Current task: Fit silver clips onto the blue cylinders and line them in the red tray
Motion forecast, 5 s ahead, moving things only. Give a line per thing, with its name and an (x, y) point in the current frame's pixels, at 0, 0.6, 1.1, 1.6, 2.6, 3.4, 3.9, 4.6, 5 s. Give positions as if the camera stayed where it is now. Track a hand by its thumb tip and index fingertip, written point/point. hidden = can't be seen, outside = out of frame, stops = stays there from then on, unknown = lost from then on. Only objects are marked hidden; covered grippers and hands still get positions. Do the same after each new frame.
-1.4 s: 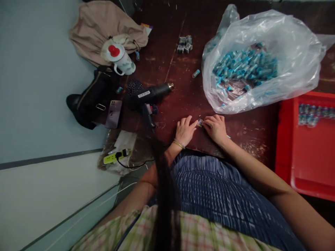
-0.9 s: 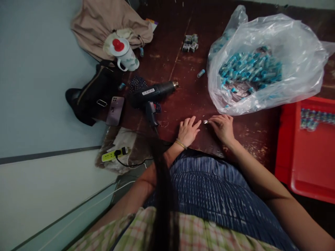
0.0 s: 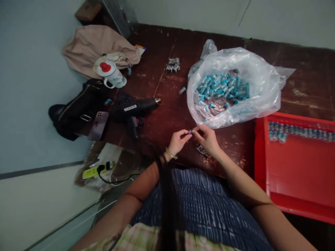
small silver printed sleeve clip: (191, 132) (192, 133) (196, 140) (201, 147) (208, 150) hidden hidden hidden hidden
blue-capped cylinder: hidden hidden (201, 133) (202, 145) (208, 150) hidden hidden hidden hidden
small silver printed sleeve clip: hidden (196, 131) (196, 131) (196, 131) (196, 131) (196, 131) (195, 131) (185, 134) (186, 136)
left hand: (193, 134)/(191, 137) (194, 136)/(190, 138) (198, 143)/(195, 145) (204, 150)/(204, 151) (208, 151)/(208, 148) (198, 142)/(197, 137) (186, 138)/(187, 134) (188, 133)/(186, 136) (187, 133)/(185, 138)
right hand: (191, 132)/(192, 136) (237, 91)/(238, 96) (202, 131)/(205, 132) (201, 147)/(202, 147) (204, 151)/(202, 150) unknown

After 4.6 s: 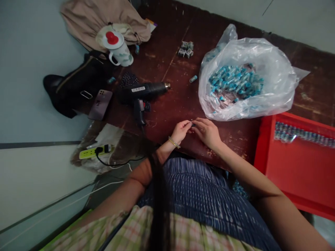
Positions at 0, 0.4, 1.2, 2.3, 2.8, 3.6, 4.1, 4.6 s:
small silver printed sleeve clip: (192, 123) (193, 125) (195, 128) (199, 128) (201, 130) (206, 139) (214, 139) hidden
blue-capped cylinder: hidden hidden (200, 125) (204, 123) (207, 126) (207, 137) (215, 138) hidden
left hand: (196, 123)/(194, 126) (196, 122)/(192, 127) (195, 128)/(194, 132) (200, 131)/(195, 132) (202, 134)/(198, 134) (211, 136)/(205, 142) (217, 137)/(215, 139) (212, 138)/(209, 136)
right hand: (196, 123)/(193, 120) (235, 100)/(237, 97) (200, 121)/(202, 123) (207, 120)/(208, 121) (212, 122)/(214, 124) (204, 140)/(205, 139) (217, 140)/(218, 136) unknown

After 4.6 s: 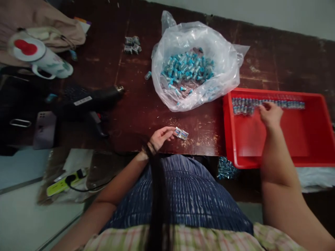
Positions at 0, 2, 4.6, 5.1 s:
small silver printed sleeve clip: hidden (168, 121) (261, 111) hidden
left hand: (175, 132)/(176, 130) (167, 122)/(165, 125) (173, 128)/(172, 127) (167, 128)/(168, 128)

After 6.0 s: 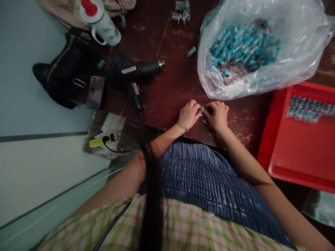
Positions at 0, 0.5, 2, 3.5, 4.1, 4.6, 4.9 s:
small silver printed sleeve clip: (202, 109) (202, 104) (210, 112) (326, 121) hidden hidden hidden
blue-capped cylinder: hidden hidden (215, 106) (324, 119) hidden hidden hidden
small silver printed sleeve clip: hidden hidden hidden (209, 108) (203, 110) (202, 110) (202, 107)
left hand: (201, 115)/(200, 111) (202, 108)/(201, 113) (210, 114)/(212, 114) (210, 112)/(207, 112) (195, 112)/(197, 113) (200, 108)/(199, 109) (203, 109)/(200, 111)
right hand: (205, 109)/(204, 109) (203, 106)/(202, 105) (214, 107)/(217, 108) (332, 118)/outside (205, 109)/(205, 110) (206, 107)/(205, 110) (205, 106)/(203, 105)

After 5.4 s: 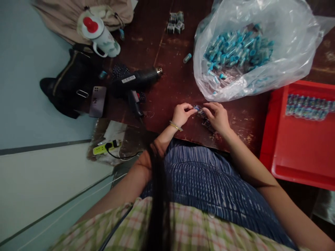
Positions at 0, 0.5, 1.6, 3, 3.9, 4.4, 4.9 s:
small silver printed sleeve clip: (198, 109) (194, 105) (193, 106) (208, 121) (219, 121) (238, 120) hidden
blue-capped cylinder: hidden hidden (231, 65) (210, 120) (219, 119) (236, 119) hidden
left hand: (197, 110)/(193, 112) (191, 105)/(191, 109) (195, 108)/(193, 111) (213, 118)/(211, 120) (221, 113)/(220, 117) (226, 111)/(226, 118) (199, 108)/(197, 109)
right hand: (202, 109)/(201, 109) (200, 111)/(199, 111) (223, 68)/(222, 67) (207, 124)/(207, 123) (211, 127)/(217, 112) (240, 120)/(240, 114) unknown

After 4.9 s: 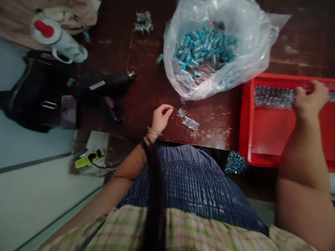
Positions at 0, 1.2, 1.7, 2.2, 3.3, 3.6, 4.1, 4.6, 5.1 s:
small silver printed sleeve clip: (181, 112) (173, 108) (173, 111) (181, 115) (244, 98) (217, 111) (212, 113) (312, 108) hidden
blue-capped cylinder: hidden hidden (190, 77) (180, 111) (247, 95) (220, 110) (213, 112) (314, 107) hidden
left hand: (175, 109)/(174, 110) (174, 108)/(172, 113) (174, 112)/(170, 115) (182, 116)/(183, 117) (187, 111)/(188, 113) (216, 114)/(216, 117) (212, 115)/(211, 117) (182, 111)/(179, 110) (176, 113)/(175, 113)

